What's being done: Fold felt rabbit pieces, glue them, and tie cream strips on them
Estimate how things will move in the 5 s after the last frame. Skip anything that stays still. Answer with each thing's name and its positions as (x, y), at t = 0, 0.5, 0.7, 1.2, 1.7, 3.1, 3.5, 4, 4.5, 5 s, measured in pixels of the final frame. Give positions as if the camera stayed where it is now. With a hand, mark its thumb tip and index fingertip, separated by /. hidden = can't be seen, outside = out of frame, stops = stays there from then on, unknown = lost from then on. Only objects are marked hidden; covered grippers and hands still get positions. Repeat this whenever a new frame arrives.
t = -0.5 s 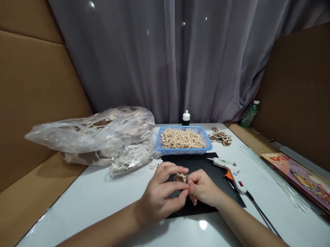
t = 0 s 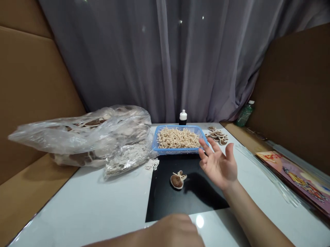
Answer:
brown felt rabbit piece with cream bow: (178, 180) (178, 180) (178, 180) (178, 181) (181, 173) (180, 178) (178, 180) (176, 175) (173, 169) (177, 162)
white hot glue gun with orange trigger: (227, 170) (227, 170) (227, 170) (227, 170) (227, 170) (227, 170) (227, 170) (227, 170) (227, 170) (229, 156)
left hand: outside outside (172, 185)/(167, 192) (181, 193)/(178, 163) (182, 179)/(181, 178) (182, 174)/(181, 176) (181, 173)/(181, 177) (179, 178)/(175, 168) (177, 171)/(179, 167) (183, 165)/(183, 160)
right hand: (228, 142)/(208, 143) (201, 158)/(201, 160) (200, 152)/(201, 161) (235, 173)/(234, 174) (193, 189)/(191, 182) (183, 171)/(182, 177) (181, 174)/(179, 179) (180, 172)/(179, 176) (232, 175)/(239, 182) (225, 167)/(225, 168)

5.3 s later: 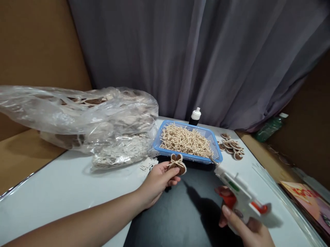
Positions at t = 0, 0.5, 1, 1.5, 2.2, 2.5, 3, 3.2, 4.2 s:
brown felt rabbit piece with cream bow: (177, 165) (189, 151) (189, 183) (174, 168) stops
white hot glue gun with orange trigger: (243, 199) (277, 232) outside (213, 203) (210, 204) (209, 207) (210, 207) stops
left hand: (181, 168)/(182, 167) (187, 149)/(196, 153) (191, 184)/(192, 182) (176, 172)/(179, 172) stops

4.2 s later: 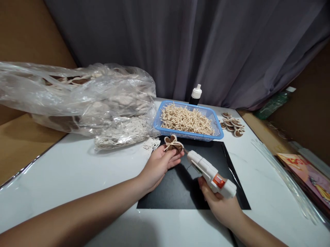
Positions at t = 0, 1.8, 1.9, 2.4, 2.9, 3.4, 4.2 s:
brown felt rabbit piece with cream bow: (173, 145) (158, 123) (154, 118) (160, 131) (161, 133) (167, 138) (171, 147)
white hot glue gun with orange trigger: (211, 174) (235, 160) (234, 160) (238, 162) stops
small white label tag: hidden hidden hidden hidden hidden (153, 164) (195, 166)
left hand: (177, 149)/(180, 148) (159, 129)/(163, 128) (154, 123)/(159, 123) (159, 134)/(163, 136) (162, 137)/(167, 137) (169, 141)/(170, 139) (175, 150)/(176, 148)
right hand: (200, 180)/(204, 189) (233, 159)/(244, 177) (234, 158)/(243, 172) (135, 161)/(129, 157) (140, 159)/(130, 155) (182, 157)/(176, 157) (197, 167)/(193, 163)

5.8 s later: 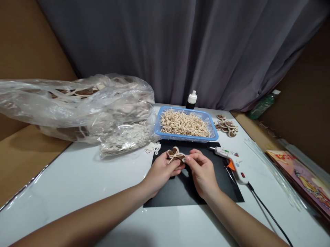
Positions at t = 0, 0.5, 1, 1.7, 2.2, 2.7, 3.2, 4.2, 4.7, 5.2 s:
left hand: (183, 158)/(181, 155) (183, 159)/(181, 157) (183, 159)/(181, 156) (183, 159)/(181, 156) (182, 159)/(181, 156) (180, 162)/(183, 158) (181, 162)/(184, 158) (179, 164)/(174, 153) (181, 162)/(171, 150) (182, 162)/(172, 150)
right hand: (187, 158)/(188, 158) (186, 157)/(187, 157) (184, 158)/(186, 158) (186, 159)/(194, 158) (183, 160)/(191, 157) (180, 162)/(189, 156) (182, 160)/(188, 155) (180, 160)/(181, 163) (181, 158)/(182, 164) (183, 157)/(181, 164)

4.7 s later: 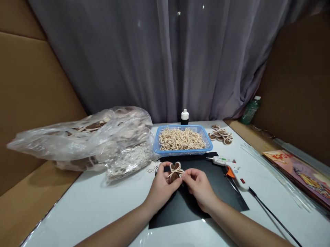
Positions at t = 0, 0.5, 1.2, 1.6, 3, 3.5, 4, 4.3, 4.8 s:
brown felt rabbit piece with cream bow: (176, 172) (175, 171) (177, 173) (178, 174) (182, 166) (174, 173) (179, 173) (181, 172) (182, 172)
left hand: (182, 177)/(172, 166) (182, 176)/(173, 166) (180, 176)/(173, 165) (179, 176)/(170, 165) (168, 174)/(169, 189) (175, 175)/(175, 170) (174, 175)/(171, 166) (181, 185)/(181, 171) (180, 185)/(179, 173)
right hand: (181, 172)/(183, 178) (182, 171)/(182, 178) (181, 175)/(180, 182) (180, 177)/(182, 182) (184, 170)/(184, 177) (184, 175)/(183, 177) (183, 176)/(184, 182) (188, 175)/(185, 184) (188, 181)/(185, 184)

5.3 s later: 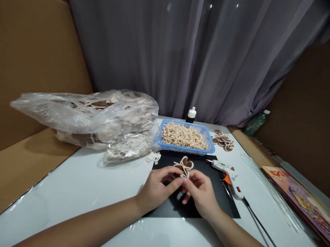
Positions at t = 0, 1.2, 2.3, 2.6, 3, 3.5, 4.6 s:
left hand: (180, 181)/(182, 174) (182, 176)/(180, 174) (181, 172)/(172, 163) (181, 171)/(174, 164) (182, 173)/(173, 165) (184, 174)/(175, 164) (182, 173)/(173, 163)
right hand: (182, 179)/(183, 181) (187, 170)/(184, 164) (183, 173)/(183, 176) (182, 176)/(181, 182) (183, 176)/(181, 185) (186, 175)/(183, 187) (186, 174)/(185, 183)

